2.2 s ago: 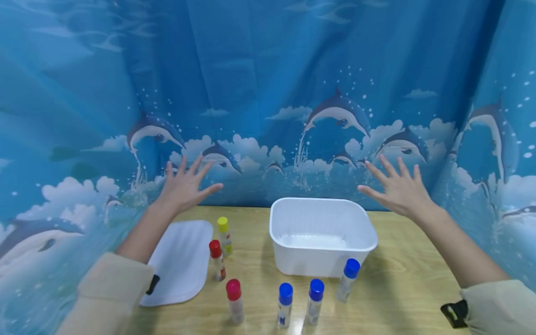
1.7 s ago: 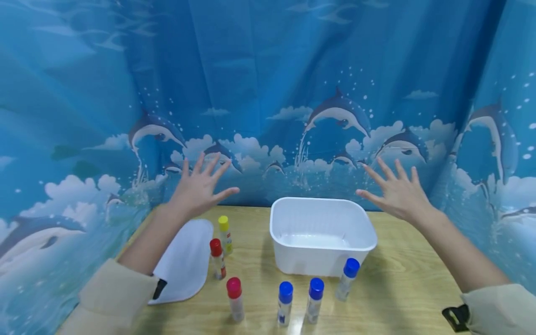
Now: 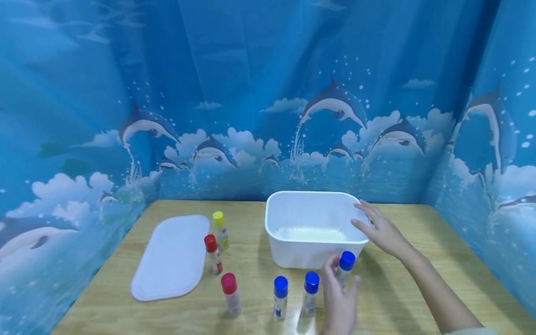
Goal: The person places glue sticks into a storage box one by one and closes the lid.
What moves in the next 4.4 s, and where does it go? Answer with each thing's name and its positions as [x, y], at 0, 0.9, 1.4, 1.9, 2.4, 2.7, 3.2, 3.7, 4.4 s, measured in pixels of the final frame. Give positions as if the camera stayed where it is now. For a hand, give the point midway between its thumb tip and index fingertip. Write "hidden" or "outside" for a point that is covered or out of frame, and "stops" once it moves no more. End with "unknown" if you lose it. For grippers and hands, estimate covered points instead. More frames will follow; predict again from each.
blue-capped glue stick: [344, 268] [355, 270] [362, 265] [344, 240] [326, 192] [313, 187] [308, 205] [303, 217] [300, 226]
left hand: [348, 265] [360, 264] [365, 248] [350, 219] [331, 173] [316, 173] [312, 190] [309, 205] [304, 218]

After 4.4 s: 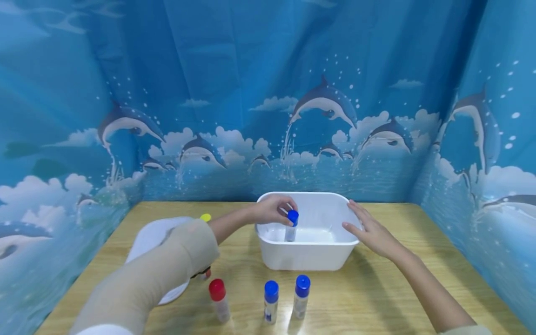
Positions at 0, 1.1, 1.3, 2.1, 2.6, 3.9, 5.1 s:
blue-capped glue stick: [301, 297] [301, 297] [301, 297] [301, 297] [301, 297] [307, 270] [330, 193]
left hand: [295, 219] [293, 226] [293, 226] [305, 234] [307, 277] [314, 258] [337, 174]

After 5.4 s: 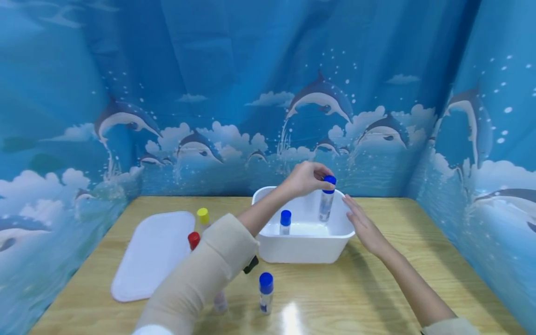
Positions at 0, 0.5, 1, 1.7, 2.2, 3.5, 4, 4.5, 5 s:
blue-capped glue stick: [327, 199] [329, 213] [327, 219] [330, 227] stops
blue-capped glue stick: [265, 293] [265, 293] [265, 293] [265, 293] [265, 293] [265, 293] [266, 292] [267, 292] [283, 269]
left hand: [334, 182] [336, 199] [336, 208] [336, 219] [335, 218] [280, 247] [271, 277] [271, 277] [287, 249]

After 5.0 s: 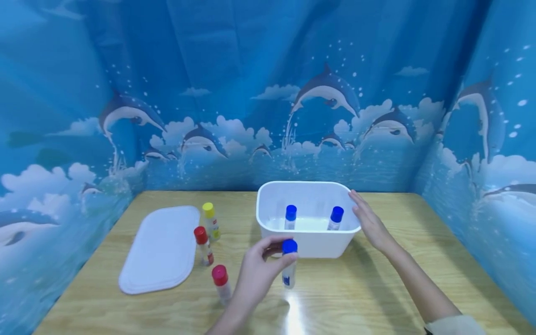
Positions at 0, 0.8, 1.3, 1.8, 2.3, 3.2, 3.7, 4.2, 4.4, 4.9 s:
blue-capped glue stick: [289, 264] [316, 226] [320, 201] [324, 195] [320, 211] [320, 220] [323, 222] stops
left hand: [294, 245] [325, 201] [329, 175] [332, 170] [327, 193] [328, 207] [330, 212] [330, 213] stops

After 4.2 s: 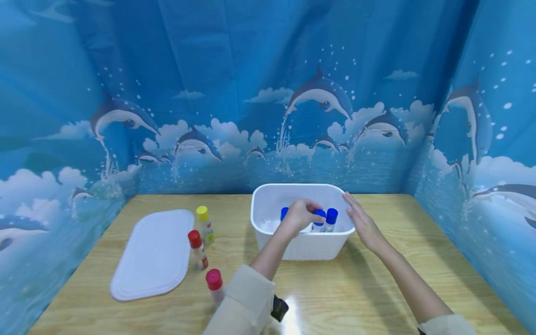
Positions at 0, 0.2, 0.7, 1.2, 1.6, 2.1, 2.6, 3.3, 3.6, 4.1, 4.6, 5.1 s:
pinkish-red-capped glue stick: [216, 288] [216, 288] [216, 288] [216, 288] [216, 288] [216, 288] [216, 288] [217, 289] [227, 272] [250, 233] [275, 205] [294, 194]
left hand: [324, 214] [324, 216] [326, 217] [324, 204] [317, 201] [244, 243] [213, 269] [217, 273] [227, 253] [251, 211] [276, 184] [298, 175]

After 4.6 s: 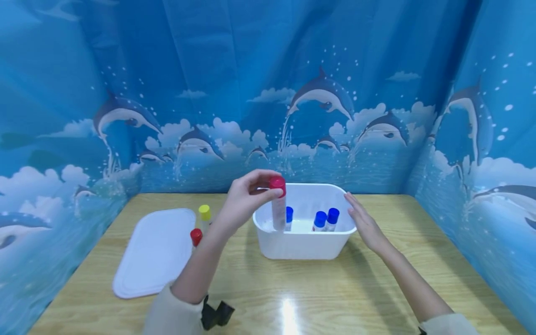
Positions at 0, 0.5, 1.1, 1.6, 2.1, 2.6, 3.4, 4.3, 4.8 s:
pinkish-red-capped glue stick: [279, 204] [297, 193] [301, 212] [303, 221] stops
left hand: [279, 183] [301, 174] [305, 197] [309, 211] stops

